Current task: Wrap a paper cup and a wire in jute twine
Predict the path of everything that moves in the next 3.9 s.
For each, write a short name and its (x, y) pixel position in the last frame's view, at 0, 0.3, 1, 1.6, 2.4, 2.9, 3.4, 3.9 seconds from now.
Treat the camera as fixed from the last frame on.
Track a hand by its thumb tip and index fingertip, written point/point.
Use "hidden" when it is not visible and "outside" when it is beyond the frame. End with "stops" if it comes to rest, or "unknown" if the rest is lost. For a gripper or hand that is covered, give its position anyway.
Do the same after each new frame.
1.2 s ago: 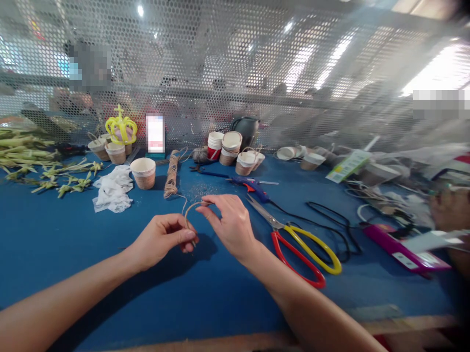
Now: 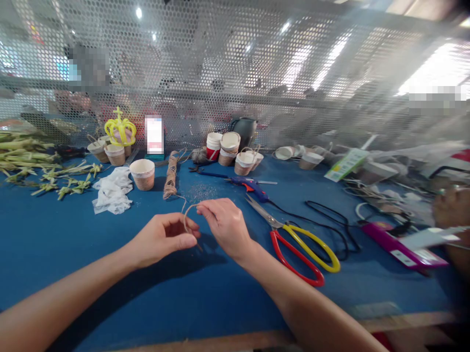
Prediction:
twine-wrapped wire: (186, 214) (181, 232) (182, 219) (187, 223) (186, 221) (183, 227) (184, 221) (186, 218)
left hand: (198, 238)/(196, 232) (187, 212)/(181, 223) (182, 208)/(182, 216) (176, 201)/(180, 210) (176, 198)/(179, 209) (177, 202)/(179, 211) (178, 203)/(178, 212) (175, 204)/(176, 198)
right hand: (199, 206)/(197, 211) (196, 210)/(193, 199) (209, 198)/(204, 211) (207, 199)/(204, 212) (196, 207)/(194, 207) (194, 213)/(191, 209) (193, 210)/(192, 210) (194, 207)/(194, 208)

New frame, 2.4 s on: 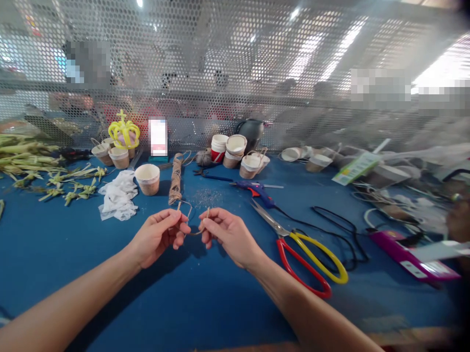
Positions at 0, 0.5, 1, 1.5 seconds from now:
left hand: (182, 211)/(186, 221) (183, 214)/(185, 221) (185, 215)/(185, 224) (182, 216)/(182, 209)

